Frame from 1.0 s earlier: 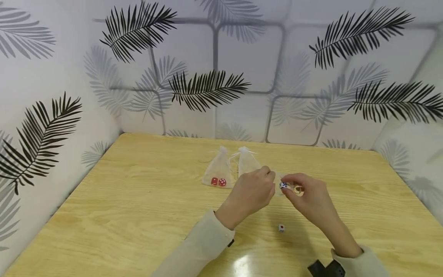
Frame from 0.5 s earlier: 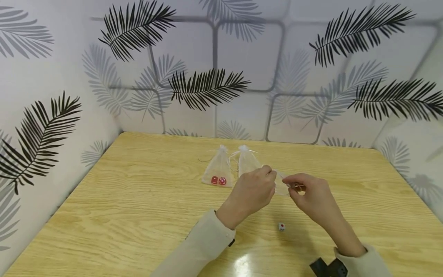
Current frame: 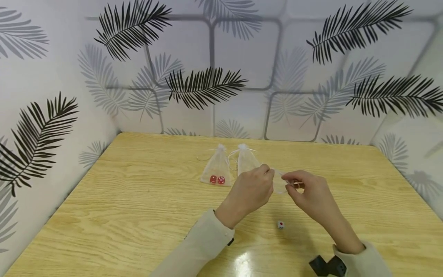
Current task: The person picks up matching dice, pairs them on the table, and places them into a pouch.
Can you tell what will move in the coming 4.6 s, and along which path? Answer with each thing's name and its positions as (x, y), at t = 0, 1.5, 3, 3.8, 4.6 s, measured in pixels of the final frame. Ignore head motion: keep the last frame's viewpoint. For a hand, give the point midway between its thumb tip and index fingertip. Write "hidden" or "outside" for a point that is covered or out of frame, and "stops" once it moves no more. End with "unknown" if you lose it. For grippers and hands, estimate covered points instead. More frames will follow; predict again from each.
white die: (281, 225) (281, 225) (285, 212) (288, 188) (284, 191)
right hand: (280, 178) (285, 204) (279, 207) (283, 185) (279, 185)

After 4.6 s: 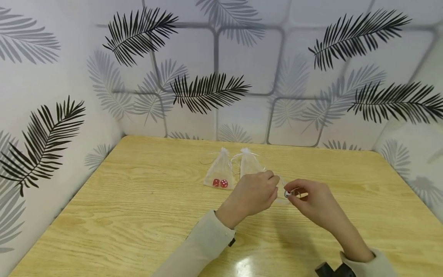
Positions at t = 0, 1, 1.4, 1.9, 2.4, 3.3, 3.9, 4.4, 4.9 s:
white die: hidden hidden (269, 209) (274, 208) (270, 205) (241, 200) (248, 199) (254, 202) (254, 202)
white die: (287, 194) (284, 207) (282, 212) (286, 213) (282, 211) (252, 198) (259, 200) (265, 202) (265, 203)
sheer white drawstring pouch: (280, 192) (282, 191) (280, 196) (284, 196) (281, 195) (250, 183) (258, 183) (265, 186) (263, 186)
left hand: (272, 183) (273, 177) (272, 175) (267, 171) (255, 171) (240, 164) (248, 171) (254, 174) (246, 168)
right hand: (282, 189) (284, 187) (290, 179) (297, 180) (305, 180) (302, 179) (287, 178) (284, 179) (291, 175)

